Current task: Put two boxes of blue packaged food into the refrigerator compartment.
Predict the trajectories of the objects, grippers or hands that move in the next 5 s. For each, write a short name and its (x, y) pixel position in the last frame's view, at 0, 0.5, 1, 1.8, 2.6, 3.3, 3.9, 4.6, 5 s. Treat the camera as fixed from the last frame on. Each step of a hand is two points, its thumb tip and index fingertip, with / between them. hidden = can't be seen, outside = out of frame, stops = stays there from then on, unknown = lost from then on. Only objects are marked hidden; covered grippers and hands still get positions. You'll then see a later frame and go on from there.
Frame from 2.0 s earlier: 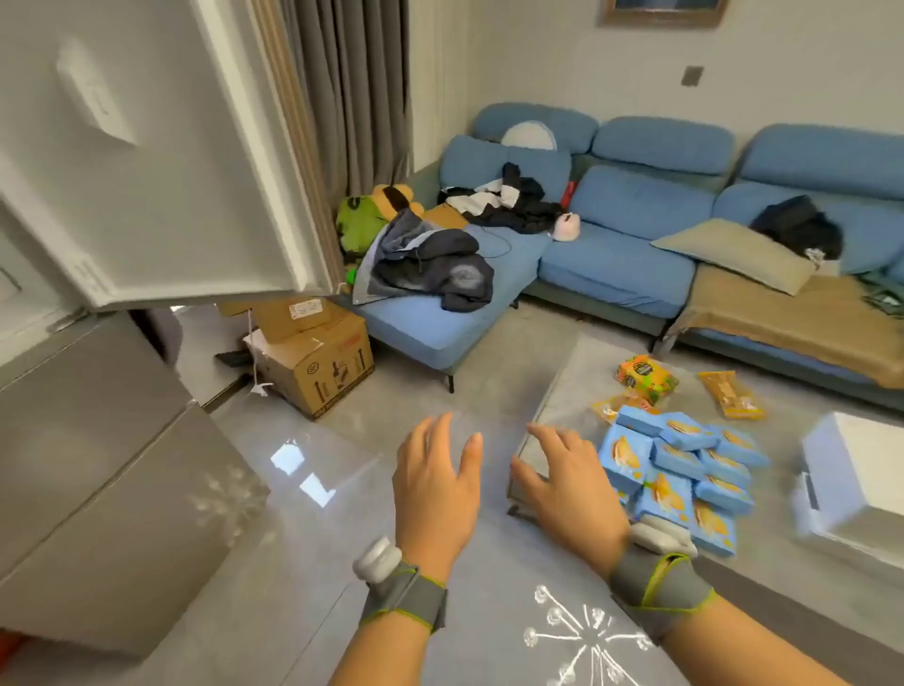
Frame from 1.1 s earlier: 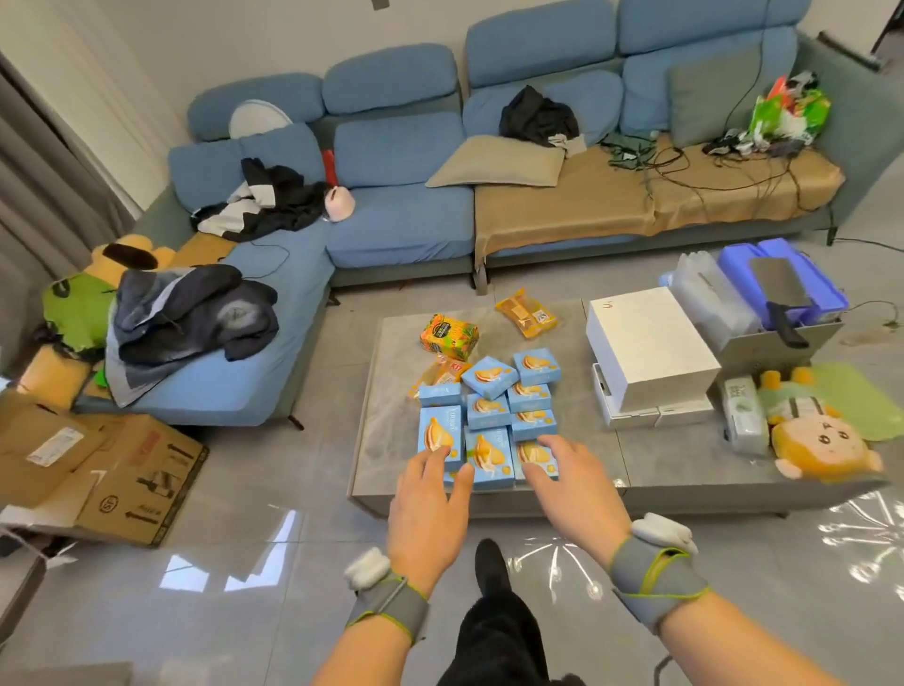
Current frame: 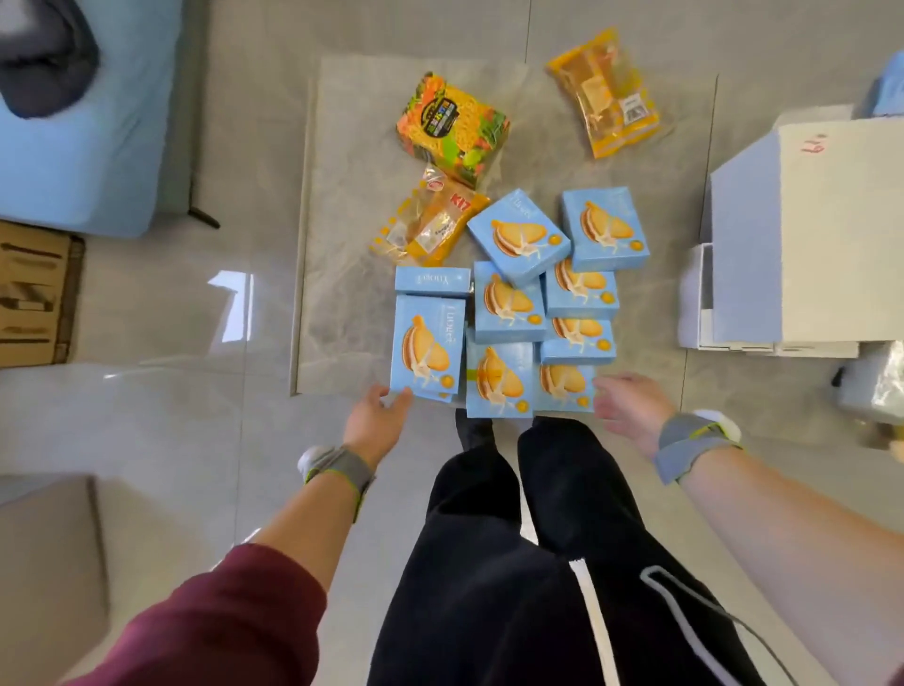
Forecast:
light blue Yuogee snack box: (428, 347) (430, 345) (439, 343) (428, 367) hidden hidden hidden hidden hidden
light blue Yuogee snack box: (579, 338) (576, 339) (582, 359) (580, 358) hidden hidden hidden hidden hidden
left hand: (411, 391)/(391, 395) (429, 363)/(410, 377) (439, 364)/(431, 377) (425, 393)/(421, 394) unknown
right hand: (594, 387)/(595, 395) (589, 344)/(586, 356) (596, 371)/(594, 382) (602, 382)/(600, 394) unknown

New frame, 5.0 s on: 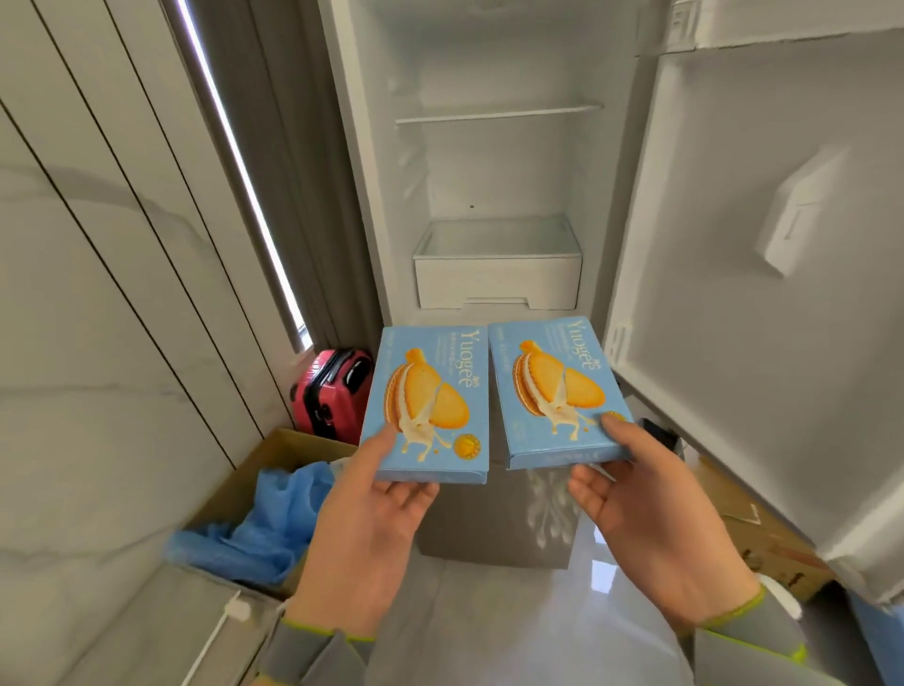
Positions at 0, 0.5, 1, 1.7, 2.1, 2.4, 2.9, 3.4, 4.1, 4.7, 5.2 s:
light blue Yuogee snack box: (427, 403) (417, 283) (450, 252) (457, 231) (459, 225) (458, 224) (459, 221) (458, 227) (458, 227) (458, 227) hidden
light blue Yuogee snack box: (557, 392) (509, 281) (519, 254) (507, 234) stops
left hand: (396, 433)/(402, 417) (394, 295)/(402, 293) (435, 258)/(439, 258) (462, 242)/(441, 222) (462, 233)/(457, 228) (462, 230)/(457, 226) (464, 232)/(455, 226) (483, 271)/(471, 260) (451, 309)/(443, 299) (495, 398)/(495, 387) (698, 607)/(701, 571)
right hand: (601, 420)/(581, 415) (520, 288)/(516, 289) (528, 253)/(524, 260) (514, 229)/(525, 233) (509, 238)/(515, 221) (511, 239)/(512, 225) (515, 240)/(513, 225) (521, 262)/(523, 250) (481, 318)/(489, 302) (524, 421)/(542, 407) (755, 685)/(808, 680)

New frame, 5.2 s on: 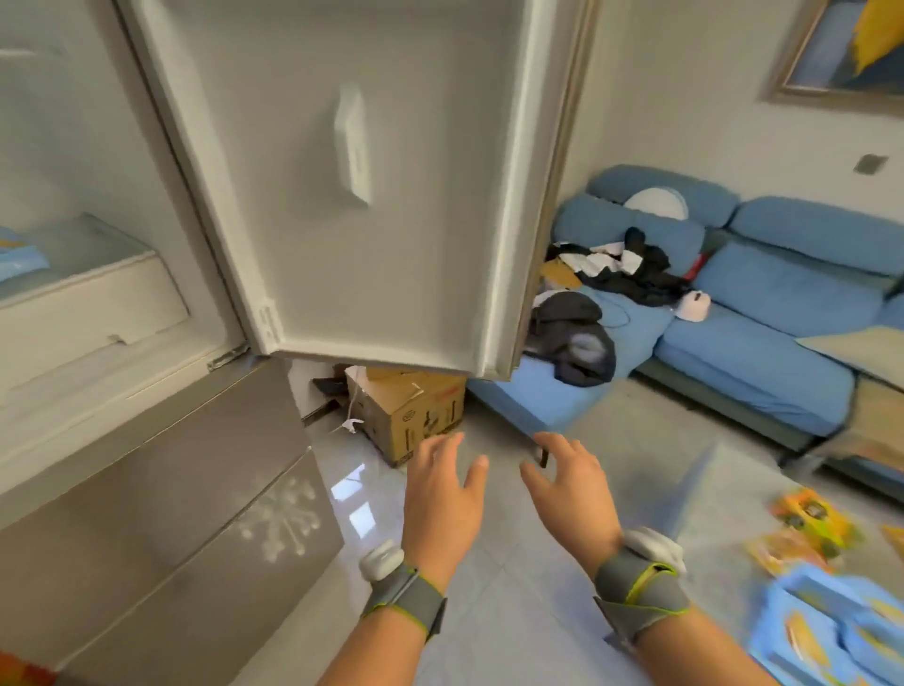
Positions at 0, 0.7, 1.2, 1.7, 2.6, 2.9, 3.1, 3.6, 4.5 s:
light blue Yuogee snack box: hidden (803, 644) (803, 644) (803, 644) (803, 644) (803, 644) (803, 644) (805, 642) (872, 600)
left hand: (479, 458)/(462, 436) (847, 564)/(812, 524) (892, 518)/(861, 494) outside (869, 649)/(835, 645) (809, 643)/(806, 644) (804, 633)/(790, 635) (810, 645)/(775, 636) (872, 600)/(858, 600)
right hand: (526, 467)/(535, 440) (886, 588)/(889, 564) outside outside outside outside outside outside outside

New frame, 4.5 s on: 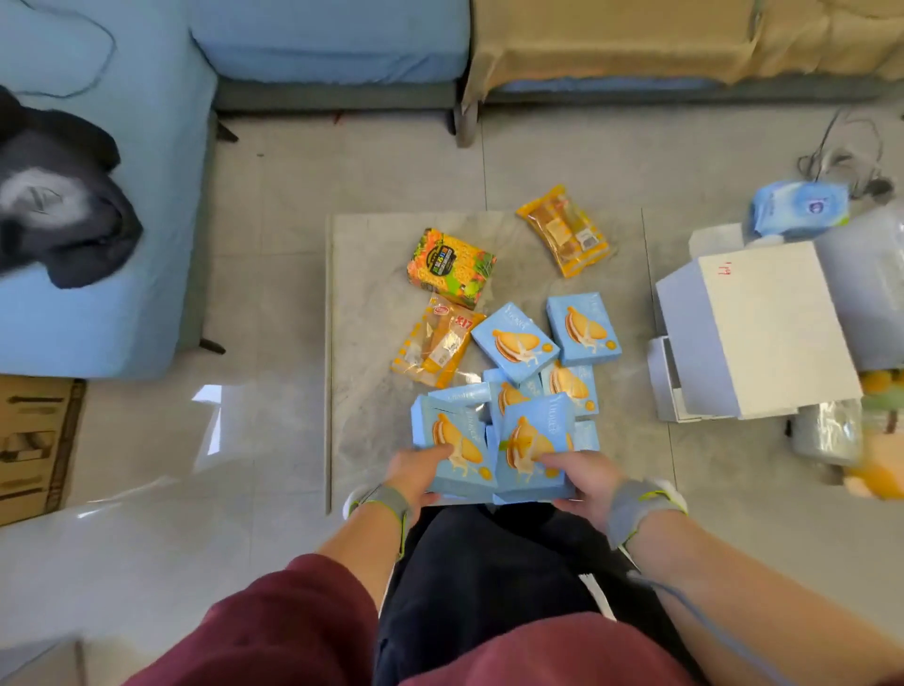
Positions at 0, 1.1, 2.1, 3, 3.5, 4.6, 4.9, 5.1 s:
light blue Yuogee snack box: (456, 446) (422, 387) hidden hidden hidden hidden hidden hidden
light blue Yuogee snack box with green tape: (534, 446) (654, 332) hidden hidden hidden hidden hidden hidden
left hand: (454, 451)/(445, 456) (422, 435)/(400, 419) unknown
right hand: (533, 461)/(545, 464) (708, 348)/(688, 343) unknown

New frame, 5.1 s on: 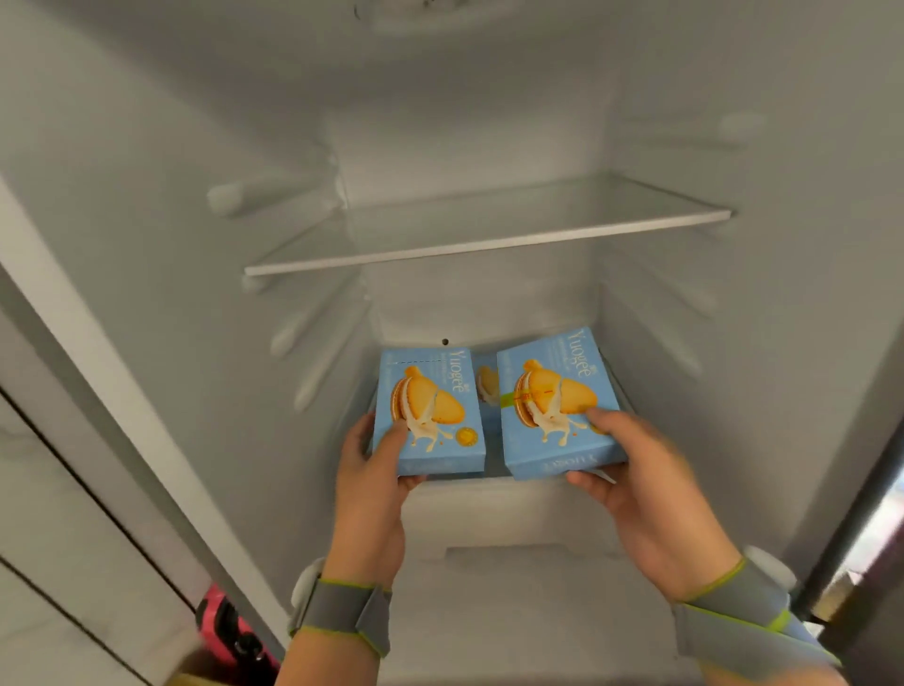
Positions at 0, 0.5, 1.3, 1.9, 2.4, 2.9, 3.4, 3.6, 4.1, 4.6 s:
light blue Yuogee snack box: (428, 409) (417, 388) (419, 377) stops
light blue Yuogee snack box with green tape: (559, 402) (578, 369) (577, 381) (572, 381) (572, 379) (578, 386) stops
left hand: (403, 424)/(390, 407) (405, 392)/(386, 379) (396, 381)/(383, 368) (390, 379)/(378, 367) (387, 386)/(383, 375) (408, 411)/(375, 398) (444, 489)/(412, 461) (439, 500)/(406, 472) (381, 663)/(365, 609) outside
right hand: (591, 415)/(581, 410) (606, 377)/(607, 368) (612, 389)/(618, 389) (587, 384)/(597, 385) (576, 394)/(596, 386) (570, 441)/(600, 402) (568, 488)/(594, 438) (562, 499)/(588, 448) (499, 682)/(539, 612) outside

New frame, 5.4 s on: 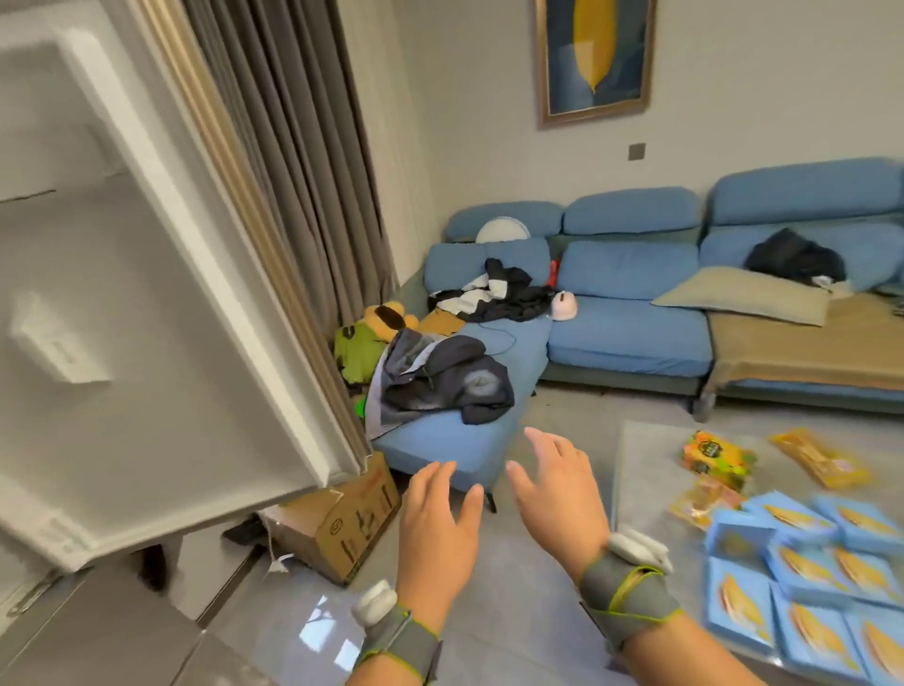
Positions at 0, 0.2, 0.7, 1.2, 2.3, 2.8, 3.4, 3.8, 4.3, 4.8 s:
light blue Yuogee snack box: (740, 603) (740, 603) (740, 603) (740, 603) (740, 603) (740, 603) (735, 593) (749, 594) (754, 515) (743, 405)
light blue Yuogee snack box: (879, 644) (879, 644) (879, 644) (879, 644) (879, 644) (879, 644) (878, 637) (872, 616) (847, 515) (829, 401)
left hand: (473, 485)/(454, 462) (554, 471)/(528, 449) (637, 420)/(620, 405) (698, 431)/(688, 424) (753, 568)/(723, 579) (730, 590)/(705, 592) (744, 586)/(729, 598) (756, 596)/(746, 596) (753, 508)/(747, 515) (741, 407)/(738, 410)
right hand: (511, 464)/(528, 432) (585, 460)/(603, 433) (688, 425)/(702, 412) (759, 438)/(778, 434) outside outside (893, 648)/(903, 658) (877, 623)/(893, 636) (859, 517)/(870, 523) (845, 403)/(843, 413)

